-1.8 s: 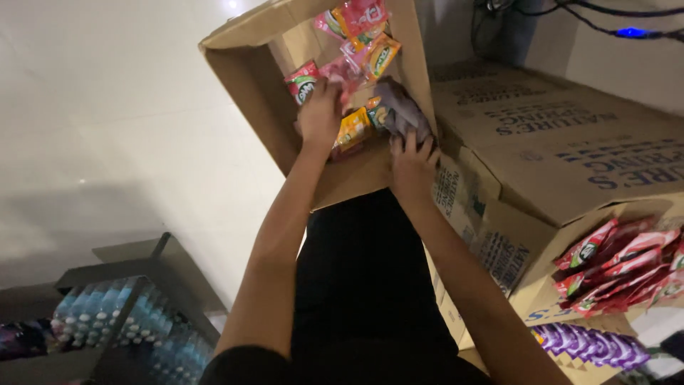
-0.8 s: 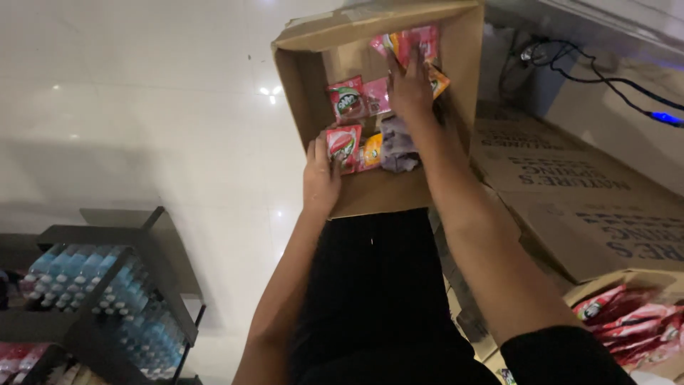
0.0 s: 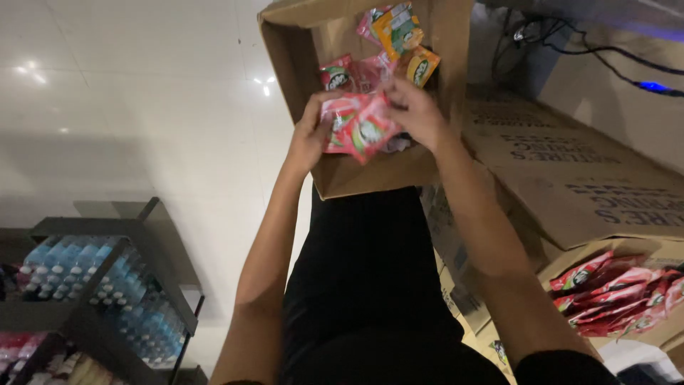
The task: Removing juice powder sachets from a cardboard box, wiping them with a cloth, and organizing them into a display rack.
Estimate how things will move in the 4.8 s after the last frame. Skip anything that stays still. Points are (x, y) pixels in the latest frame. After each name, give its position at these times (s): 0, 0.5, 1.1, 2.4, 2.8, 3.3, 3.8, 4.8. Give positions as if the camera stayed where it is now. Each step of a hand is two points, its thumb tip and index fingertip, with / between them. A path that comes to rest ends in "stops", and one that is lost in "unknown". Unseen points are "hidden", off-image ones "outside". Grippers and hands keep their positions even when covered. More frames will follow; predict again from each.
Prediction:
grey cloth: (399, 141) (399, 141) (399, 141) (301, 124) (357, 208) outside outside outside
bunch of red Tang sachets: (342, 123) (331, 103) (316, 101) (250, 115) (269, 123) (493, 263) (547, 290) (548, 238)
pink Tang sachet: (371, 73) (371, 73) (398, 76) (286, 28) stops
orange Tang sachet: hidden hidden (375, 74) (246, 49) (246, 49) hidden hidden hidden
left hand: (329, 117)/(332, 90) (324, 113)/(309, 90) (309, 109)/(289, 88) (248, 121)/(222, 99) (259, 135)/(239, 107) (481, 272)/(517, 253) (546, 294)/(585, 279) (526, 258)/(555, 220)
right hand: (379, 113)/(378, 94) (366, 103)/(362, 95) (406, 69)/(412, 61) (302, 91)/(293, 77) (333, 151)/(328, 135) (509, 298)/(545, 292) (539, 340)/(551, 330) (542, 258)/(547, 244)

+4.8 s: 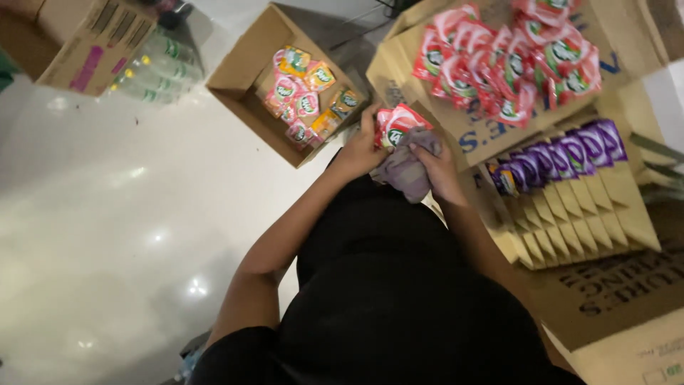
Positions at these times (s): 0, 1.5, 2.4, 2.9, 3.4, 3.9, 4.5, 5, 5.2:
grey cloth: (406, 166) (423, 188) (503, 222) (554, 283) (600, 336) outside outside (557, 359) (547, 326)
bunch of red Tang sachets: (400, 126) (461, 149) hidden hidden hidden hidden hidden hidden hidden
red Tang sachet: hidden hidden (466, 173) (570, 239) (577, 309) (532, 348) outside (583, 315) (586, 291)
left hand: (391, 149)/(378, 105) (404, 165)/(425, 144) (474, 183)/(483, 179) (572, 270)/(580, 253) (604, 344)/(606, 319) (561, 384)/(552, 381) outside (612, 335)/(635, 313) (613, 322)/(643, 291)
right hand: (413, 147)/(417, 137) (426, 186)/(458, 170) (522, 237)/(528, 220) (549, 275)/(570, 271) (597, 328)/(616, 333) outside outside (575, 353)/(597, 347) (575, 323)/(591, 312)

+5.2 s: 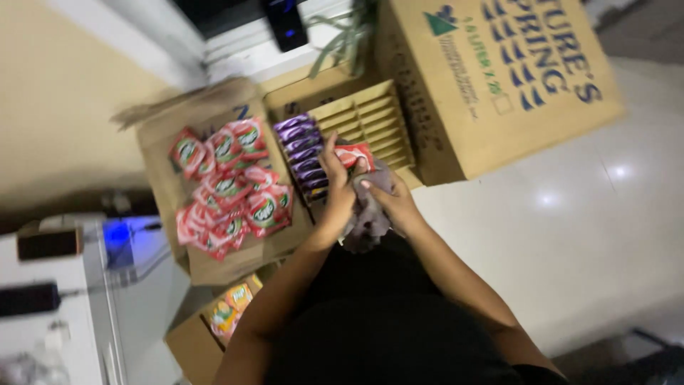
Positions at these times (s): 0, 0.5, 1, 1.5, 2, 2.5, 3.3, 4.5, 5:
grey cloth: (369, 209) (395, 177) (390, 163) (389, 151) (381, 149) (261, 207) (246, 218) stops
red Tang sachet: (354, 160) (364, 162) (365, 132) (364, 94) (342, 104) stops
purple Tang sachet: hidden hidden hidden hidden (310, 129) (310, 129) (296, 129) (340, 116) (344, 126)
purple Tang sachet: hidden hidden hidden hidden (315, 139) (315, 139) hidden (304, 144) (320, 171)
left hand: (361, 161)/(336, 135) (355, 161)/(349, 151) (361, 126)/(356, 118) (348, 97)/(352, 84) (329, 155)/(320, 146) (256, 208)/(233, 185) (271, 140)/(267, 133) (283, 145)/(282, 141) (301, 173)/(301, 168)
right hand: (367, 186)/(367, 163) (382, 166)/(377, 153) (390, 146)/(388, 133) (387, 130)/(388, 120) (387, 113)/(376, 119) (277, 187)/(272, 173) (309, 135)/(298, 129) (354, 100)/(348, 93) (355, 111)/(348, 106)

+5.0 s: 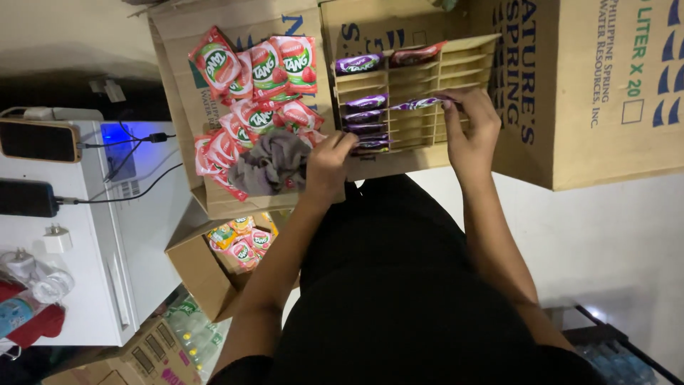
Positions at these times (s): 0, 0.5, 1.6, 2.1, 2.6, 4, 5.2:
purple Tang sachet: (418, 103) (405, 123) (356, 150) (354, 148) hidden hidden hidden
purple Tang sachet: (370, 142) (375, 154) (355, 159) (356, 160) (368, 158) stops
purple Tang sachet: (364, 117) (364, 117) (364, 117) (364, 117) (363, 121) (360, 135) hidden
left hand: (351, 147)/(353, 141) (356, 158)/(362, 151) (338, 157)/(340, 144) (339, 150)/(342, 147) (339, 159)/(344, 140) (345, 159)/(344, 140) (339, 76)/(341, 58)
right hand: (447, 101)/(441, 93) (431, 124)/(425, 115) (369, 156)/(359, 144) (362, 151)/(357, 144) (379, 124)/(378, 115) (378, 137)/(370, 129) (395, 113)/(389, 103)

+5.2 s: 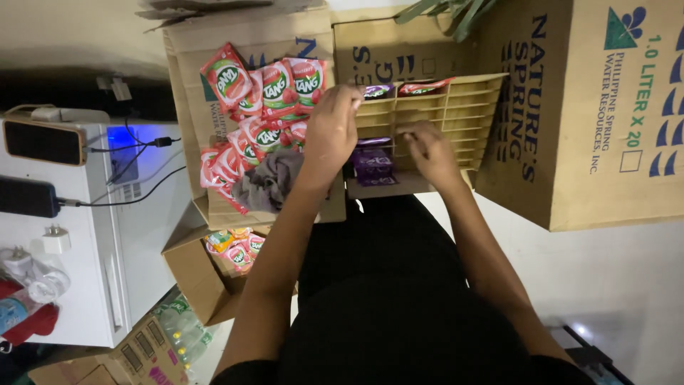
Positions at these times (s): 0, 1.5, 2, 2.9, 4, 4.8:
grey cloth: (269, 180) (269, 180) (269, 180) (292, 189) (266, 145) (415, 113)
red Tang sachet: (423, 87) (408, 94) (358, 133) (376, 105) stops
red Tang sachet: hidden hidden hidden hidden (246, 215) (390, 177)
purple Tang sachet: (374, 92) (372, 143) hidden hidden hidden hidden
left hand: (354, 104)/(358, 88) (365, 167)/(360, 146) (342, 170)/(337, 154) (278, 204)/(259, 167) (221, 212)/(223, 155) (397, 183)/(384, 128)
right hand: (405, 142)/(401, 131) (428, 102)/(424, 95) (373, 143)/(361, 129) (287, 192)/(289, 153) (248, 161)/(250, 134) (402, 126)/(417, 104)

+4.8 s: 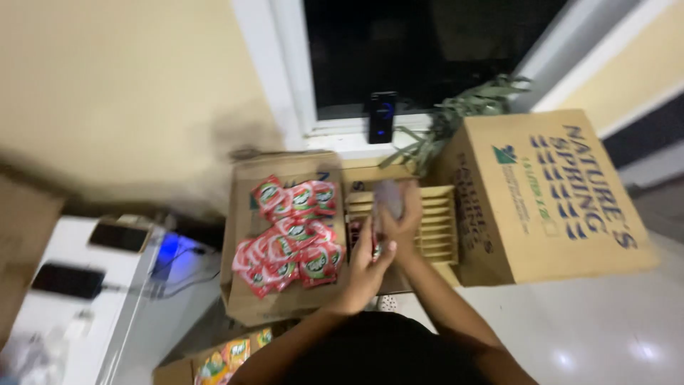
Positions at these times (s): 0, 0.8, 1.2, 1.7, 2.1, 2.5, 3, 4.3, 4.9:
grey cloth: (388, 203) (355, 244) (357, 232) (390, 282) (401, 237) (388, 239) (388, 235) (292, 244) (312, 251)
red Tang sachet: (375, 237) (349, 263) (366, 269) (368, 257) (360, 199) (367, 213) (373, 218) (355, 221) (355, 221)
red Tang sachet: (321, 264) (321, 264) (321, 264) (321, 264) (321, 264) (321, 264) (321, 264) (277, 239) (304, 232)
left hand: (380, 235)/(370, 210) (328, 237)/(322, 204) (350, 236)/(335, 215) (358, 255)/(359, 240) (345, 200)/(352, 193) (356, 213)/(361, 210) (361, 218)/(360, 218) (244, 225)/(262, 215) (280, 226)/(299, 211)
right hand: (380, 207)/(388, 194) (354, 246)/(354, 223) (364, 244)/(363, 217) (370, 270)/(371, 258) (390, 225)/(392, 216) (379, 230)/(381, 218) (380, 225)/(381, 213) (287, 226)/(288, 219) (300, 241)/(303, 234)

